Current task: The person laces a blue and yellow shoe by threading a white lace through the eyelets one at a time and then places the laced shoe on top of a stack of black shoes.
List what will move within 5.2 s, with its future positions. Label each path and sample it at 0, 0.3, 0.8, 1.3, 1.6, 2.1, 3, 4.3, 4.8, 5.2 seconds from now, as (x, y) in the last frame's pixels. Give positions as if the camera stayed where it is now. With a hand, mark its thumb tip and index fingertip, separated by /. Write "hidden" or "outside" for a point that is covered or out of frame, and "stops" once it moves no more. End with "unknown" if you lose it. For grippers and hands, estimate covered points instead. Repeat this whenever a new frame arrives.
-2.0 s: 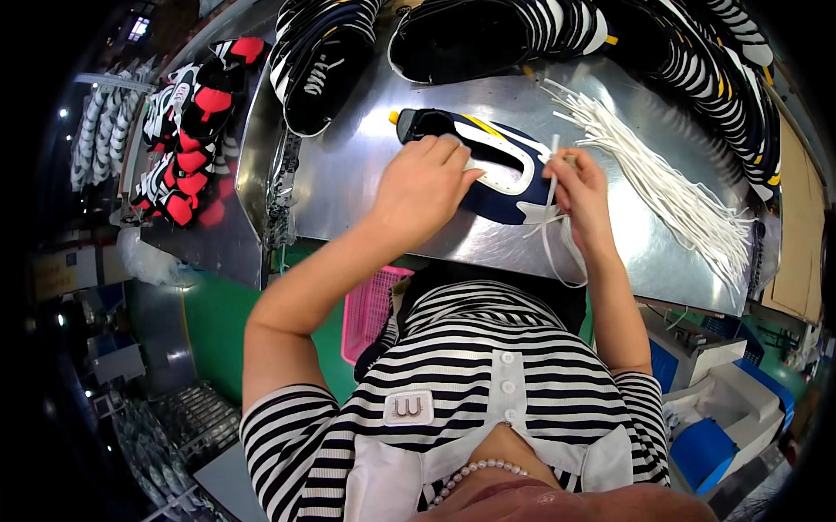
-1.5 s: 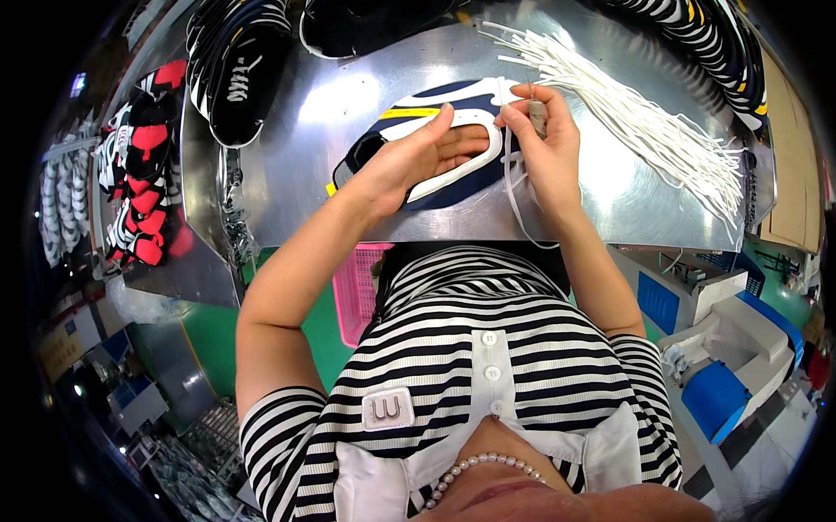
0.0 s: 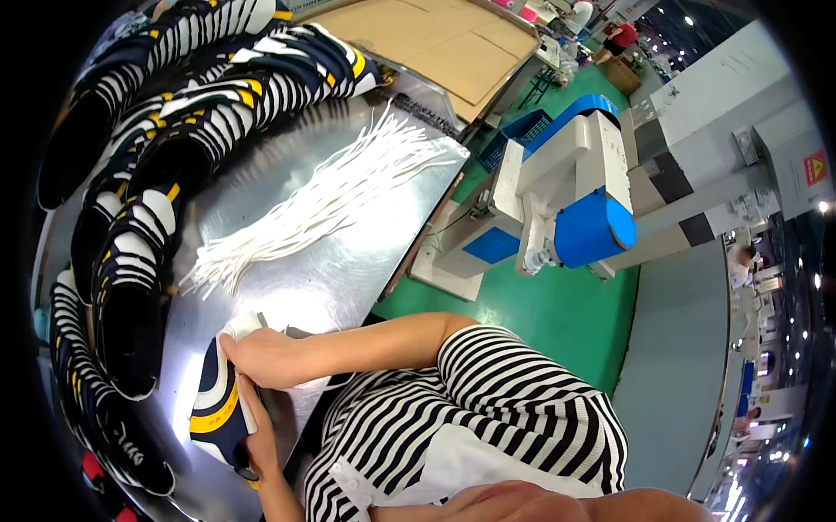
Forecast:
navy, white and yellow shoe upper: (227, 395) (233, 384) (220, 380) (169, 390) (232, 388) (232, 391) (241, 386) (245, 396) (247, 379) (259, 350)
white shoelace: hidden (298, 383) (297, 381) (237, 370) (300, 390) (282, 377) (256, 363) (296, 401) (215, 405) (248, 389)
lacing hook tool: hidden hidden (276, 302) (353, 372) (356, 354) (257, 343) hidden (275, 320) (289, 293) (289, 290)
left hand: (243, 388)/(250, 368) (225, 382)/(240, 374) (257, 394)/(243, 385) (187, 397)/(177, 390) (250, 396)/(238, 387) (257, 376)/(250, 377) (266, 383)/(257, 370) (248, 390)/(249, 386) (176, 489)/(173, 489) (230, 406)/(229, 399)
right hand: (250, 368)/(240, 352) (259, 353)/(251, 317) (260, 324)/(265, 320) (353, 384)/(353, 374) (344, 374)/(343, 368) (244, 363)/(242, 354) (267, 368)/(269, 358) (257, 347)/(262, 321) (268, 322)/(271, 294) (276, 304)/(276, 277)

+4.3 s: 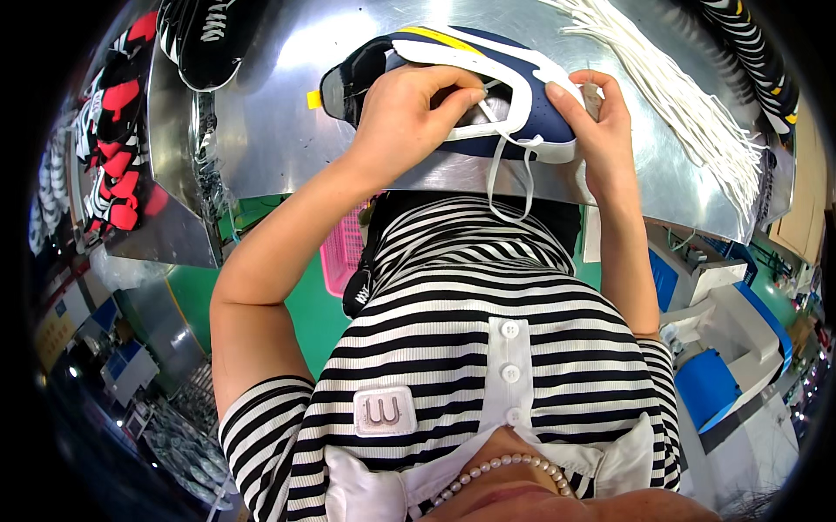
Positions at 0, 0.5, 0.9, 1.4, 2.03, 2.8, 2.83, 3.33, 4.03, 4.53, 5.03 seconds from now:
navy, white and yellow shoe upper: (457, 91) (492, 87) (526, 85) (523, 82) (528, 88) (493, 84) (495, 84) (494, 84) (486, 98) (472, 95) (485, 105)
white shoelace: (499, 163) (381, 59) (550, 109) (570, 66) (585, 109) (528, 96) (530, 96) (535, 108) (517, 131) (510, 149) (540, 126)
lacing hook tool: (590, 99) (634, 111) (617, 102) (618, 68) (626, 93) (555, 86) (553, 84) (580, 106) hidden hidden (570, 74)
left hand: (473, 93)/(472, 90) (217, 88)/(212, 87) (498, 85)/(507, 80) (543, 61)/(548, 64) (538, 75)/(524, 41) (523, 75)/(510, 82) (522, 76)/(508, 83) (511, 82)/(502, 77) (492, 111)/(499, 127) (494, 110)/(494, 125) (507, 107)/(504, 91)
right hand: (547, 86)/(566, 77) (593, 94)/(611, 83) (596, 91)/(619, 80) (601, 59)/(586, 33) (595, 81)/(589, 68) (526, 84)/(548, 62) (526, 84)/(546, 63) (561, 94)/(565, 96) (526, 127)/(539, 113) (501, 111)/(518, 99) (556, 71)/(553, 59)

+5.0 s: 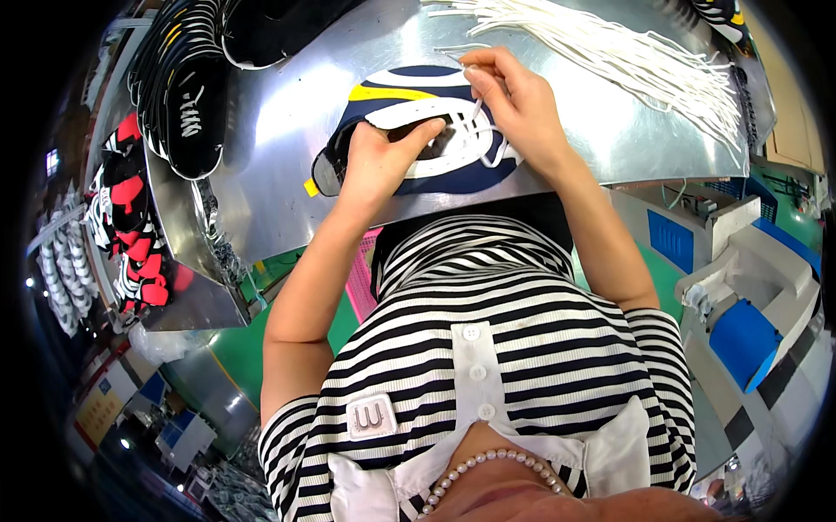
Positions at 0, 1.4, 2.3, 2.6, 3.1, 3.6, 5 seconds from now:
navy, white and yellow shoe upper: (418, 130) (420, 127) (406, 139) (414, 151) (399, 164) (404, 154) (425, 144)
white shoelace: (475, 130) (448, 118) (442, 166) (454, 145) (439, 160) (443, 160) (457, 144)
lacing hook tool: (486, 72) (475, 159) (454, 140) (536, 45) (440, 115) (458, 136) (499, 114)
left hand: (441, 124)/(437, 110) (433, 153)/(409, 130) (441, 184)/(428, 168) (443, 195)/(421, 167) (420, 149)/(392, 121) (422, 148)/(391, 116) (412, 135)/(393, 100)
right hand: (469, 75)/(467, 64) (466, 162)/(475, 148) (444, 155)/(438, 142) (492, 68)/(478, 46) (414, 131)/(412, 120) (456, 143)/(455, 125) (494, 122)/(485, 103)

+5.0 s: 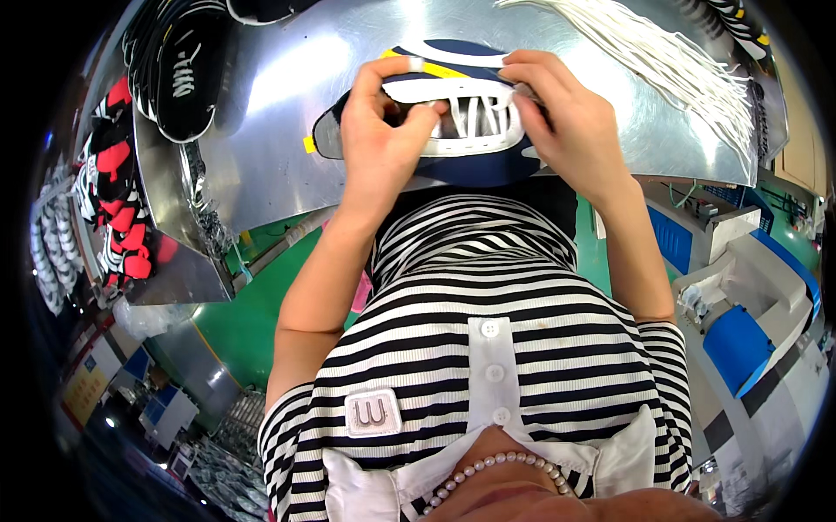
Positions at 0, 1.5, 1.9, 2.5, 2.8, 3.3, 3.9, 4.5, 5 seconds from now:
navy, white and yellow shoe upper: (444, 112) (431, 70) (419, 70) (429, 69) (430, 81) (422, 101) (429, 112) (405, 118) (407, 116)
white shoelace: (475, 117) (482, 71) (469, 68) (486, 70) (468, 79) (461, 146) (465, 114) (450, 120) (450, 126)
lacing hook tool: (525, 91) (530, 67) (511, 66) (503, 112) (489, 110) (463, 106) (524, 54) (469, 75) (472, 104)
left hand: (428, 103)/(410, 64) (453, 103)/(449, 76) (464, 104)/(446, 83) (469, 101)/(449, 88) (467, 122)/(456, 105) (448, 143)/(442, 137) (455, 146)/(441, 97) (442, 102)/(399, 68) (432, 109)/(403, 72)
right hand: (518, 99)/(511, 77) (495, 69)/(495, 61) (477, 61)/(485, 51) (499, 116)/(510, 113) (468, 104)/(483, 108) (476, 120)/(474, 107) (485, 64)/(480, 46) (439, 86)/(440, 74) (470, 111)/(480, 102)

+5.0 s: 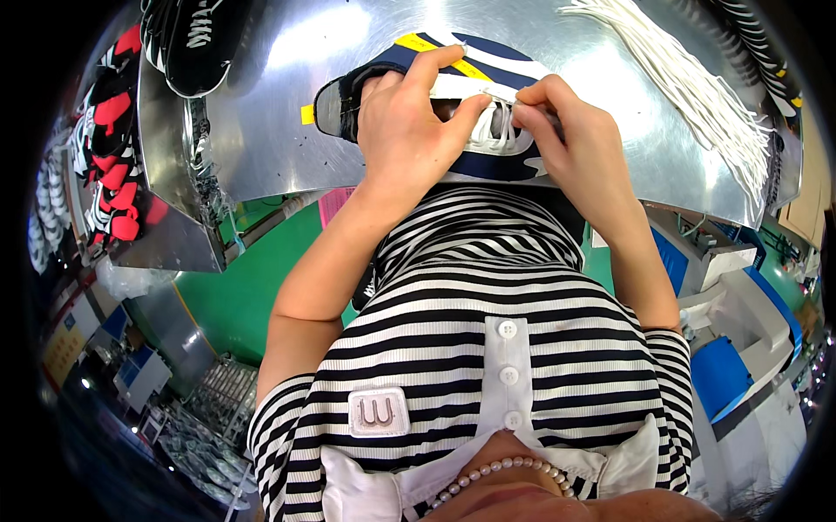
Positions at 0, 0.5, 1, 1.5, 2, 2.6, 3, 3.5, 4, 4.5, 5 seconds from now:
navy, white and yellow shoe upper: (451, 104) (452, 98) (461, 98) (470, 94) (468, 102) (457, 97) (462, 90) (451, 100) (462, 116) (467, 120) (450, 121)
white shoelace: (494, 123) (489, 109) (482, 116) (470, 123) (488, 107) (492, 87) (498, 87) (504, 107) (494, 99) (494, 87) (487, 93)
lacing hook tool: (522, 106) (544, 87) (533, 98) (506, 224) (530, 155) (523, 127) (510, 138) (559, 88) (551, 63) (545, 53) (551, 64)
left hand: (477, 101)/(453, 56) (470, 97)/(449, 45) (478, 108)/(461, 52) (477, 71)/(461, 37) (454, 149)/(448, 115) (477, 131)/(456, 110) (481, 132)/(470, 107) (481, 154)/(475, 126) (462, 126)/(463, 129) (454, 125)/(474, 123) (364, 199)/(341, 177)
right hand: (519, 112)/(530, 105) (521, 99)/(526, 77) (495, 103)/(490, 84) (475, 204)/(468, 204) (498, 153)/(498, 147) (494, 124)/(499, 112) (510, 143)/(518, 145) (546, 97)/(549, 88) (535, 64)/(534, 57) (535, 60)/(536, 54) (539, 68)/(538, 60)

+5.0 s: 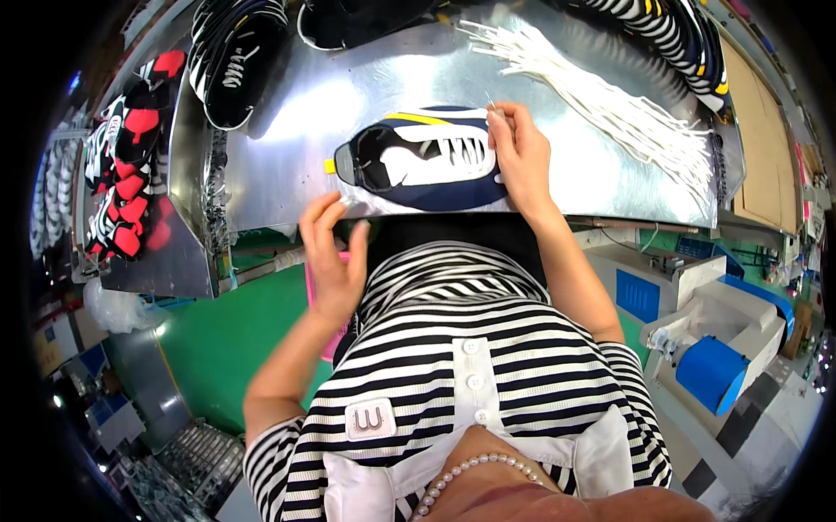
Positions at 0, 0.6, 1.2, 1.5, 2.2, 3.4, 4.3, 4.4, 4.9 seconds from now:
navy, white and yellow shoe upper: (425, 159) (251, 111) (241, 79) stops
white shoelace: (457, 151) (347, 105) (235, 76) stops
lacing hook tool: (500, 115) (540, 98) (563, 53) (577, 30) (554, 165) (502, 138) (493, 127) (493, 125) (531, 114)
navy, white and yellow shoe upper: (363, 21) (363, 21) (363, 21) (365, 15) (429, 105) (423, 118) (411, 135) (413, 139) (417, 114)
white shoelace: hidden hidden hidden (547, 16) (508, 178) (485, 146) (476, 167) (482, 171) (470, 160)
left hand: (355, 224)/(340, 197) (299, 103)/(286, 92) (326, 42)/(311, 44) (297, 46)/(295, 51) (486, 186)/(481, 126) (463, 116)/(469, 115) (466, 134)/(467, 118) (468, 139)/(469, 119) (435, 101)/(438, 112)
right hand: (491, 118)/(491, 114) (523, 93)/(524, 90) (551, 50)/(555, 48) (555, 24)/(556, 27) (537, 173)/(534, 166) (474, 134)/(494, 113) (482, 127)/(495, 116) (480, 126)/(494, 115) (493, 124)/(515, 100)

